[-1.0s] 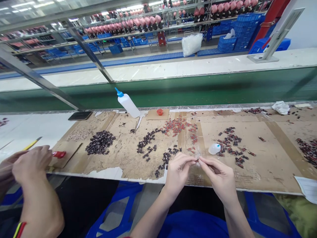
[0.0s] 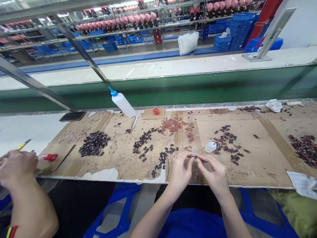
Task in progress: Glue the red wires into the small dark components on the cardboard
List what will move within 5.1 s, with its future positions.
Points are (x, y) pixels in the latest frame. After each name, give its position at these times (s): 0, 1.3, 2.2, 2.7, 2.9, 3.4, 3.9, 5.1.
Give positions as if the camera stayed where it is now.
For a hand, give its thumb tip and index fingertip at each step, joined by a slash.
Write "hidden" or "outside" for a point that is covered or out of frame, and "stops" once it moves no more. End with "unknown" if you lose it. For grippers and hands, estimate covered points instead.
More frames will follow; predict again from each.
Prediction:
small glue bottle with blue tip: (211, 147) (211, 147) (219, 155) (205, 156) (205, 156) (205, 156) (211, 148) (207, 150)
small dark component: hidden (176, 152) (189, 159) stops
left hand: (192, 157)/(197, 158) (177, 148)/(180, 151) (186, 161)/(190, 158) (186, 161)/(189, 159) (186, 161)/(189, 158) (186, 161)/(189, 158) (183, 151)/(187, 150) (186, 160)/(191, 158)
right hand: (198, 160)/(195, 158) (230, 151)/(233, 145) (217, 154)/(218, 156) (203, 153)/(207, 160) (203, 153)/(207, 161) (203, 153)/(207, 160) (205, 152)/(217, 152) (195, 159)/(194, 159)

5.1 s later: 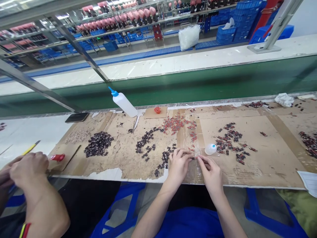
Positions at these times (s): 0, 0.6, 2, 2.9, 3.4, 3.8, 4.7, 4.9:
small glue bottle with blue tip: (211, 149) (211, 149) (211, 149) (214, 157) (207, 158) (208, 157) (214, 148) (213, 150)
left hand: (189, 159)/(194, 157) (190, 159)/(195, 158) (180, 154)/(185, 153) (187, 160)/(190, 159) (187, 161)/(189, 157) (187, 161)/(189, 156) (186, 152)/(189, 151) (187, 148)/(191, 149)
right hand: (198, 159)/(197, 159) (197, 159)/(194, 159) (224, 155)/(230, 146) (212, 157)/(213, 155) (204, 155)/(207, 162) (205, 154)/(207, 161) (210, 152)/(219, 147) (207, 151)/(215, 143)

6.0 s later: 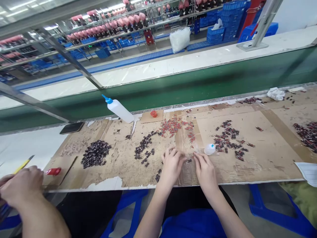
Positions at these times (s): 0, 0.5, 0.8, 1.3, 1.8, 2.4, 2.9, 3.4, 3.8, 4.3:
small glue bottle with blue tip: (210, 149) (210, 149) (210, 149) (210, 149) (210, 149) (210, 149) (210, 149) (211, 151) (212, 154) (203, 156)
small dark component: (189, 161) (188, 159) (191, 157) (191, 158) (193, 159) (195, 163) hidden hidden hidden hidden
red wire piece: hidden (193, 154) (194, 155) (193, 157) (195, 158) (197, 163) hidden hidden hidden hidden
small dark component: hidden hidden hidden hidden hidden hidden (175, 151) (187, 155) (189, 157) (189, 157)
left hand: (184, 158)/(186, 157) (185, 160)/(187, 161) (189, 160)/(192, 158) (191, 161)/(195, 158) (192, 161)/(195, 161) (195, 165)/(198, 165) (173, 147)/(178, 146) (184, 154)/(189, 154) (186, 160)/(188, 154) (185, 160)/(188, 154)
right hand: (197, 158)/(191, 155) (196, 156)/(192, 155) (194, 158)/(193, 156) (193, 160)/(192, 158) (194, 160)/(195, 156) (199, 165)/(197, 164) (221, 154)/(223, 146) (205, 157)/(212, 153) (210, 153)/(212, 154) (202, 154)/(207, 158)

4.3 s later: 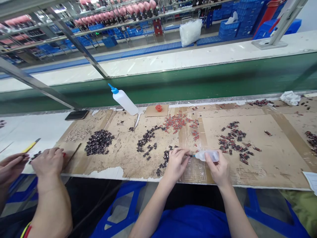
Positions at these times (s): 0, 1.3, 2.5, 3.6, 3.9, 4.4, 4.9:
small glue bottle with blue tip: (207, 156) hidden (213, 145) (213, 145) (213, 145) (213, 145) (214, 148)
left hand: (187, 157)/(190, 152) (194, 152)/(194, 152) (188, 156)/(192, 153) (192, 159)/(195, 157) (194, 161)/(197, 159) (175, 150)/(185, 148) (182, 150)/(187, 151)

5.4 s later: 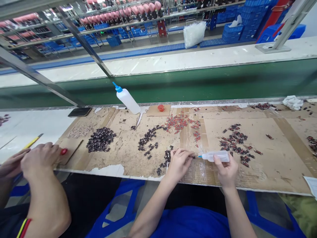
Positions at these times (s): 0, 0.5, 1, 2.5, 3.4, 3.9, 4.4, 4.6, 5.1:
small glue bottle with blue tip: (216, 157) (210, 156) (210, 157) (214, 146) stops
small dark component: (194, 157) (193, 157) (194, 157) (201, 166) (196, 160) (197, 161) (197, 163) (199, 164) hidden
red wire piece: hidden hidden hidden (203, 167) (199, 159) (200, 161) (200, 163) (202, 164) hidden
left hand: (190, 159)/(194, 155) (190, 159)/(193, 156) (190, 159)/(193, 157) (202, 164)/(202, 166) (192, 158)/(196, 160) (196, 161)/(198, 163) (195, 164)/(198, 164) (197, 166)/(200, 166) (178, 150)/(181, 149)
right hand: (214, 154)/(216, 158) (208, 155)/(211, 161) (208, 154)/(211, 161) (204, 164)/(200, 164) (199, 160)/(197, 160) (199, 162)/(199, 164) (200, 166)/(199, 164) (201, 166)/(201, 164) (224, 154)/(228, 147)

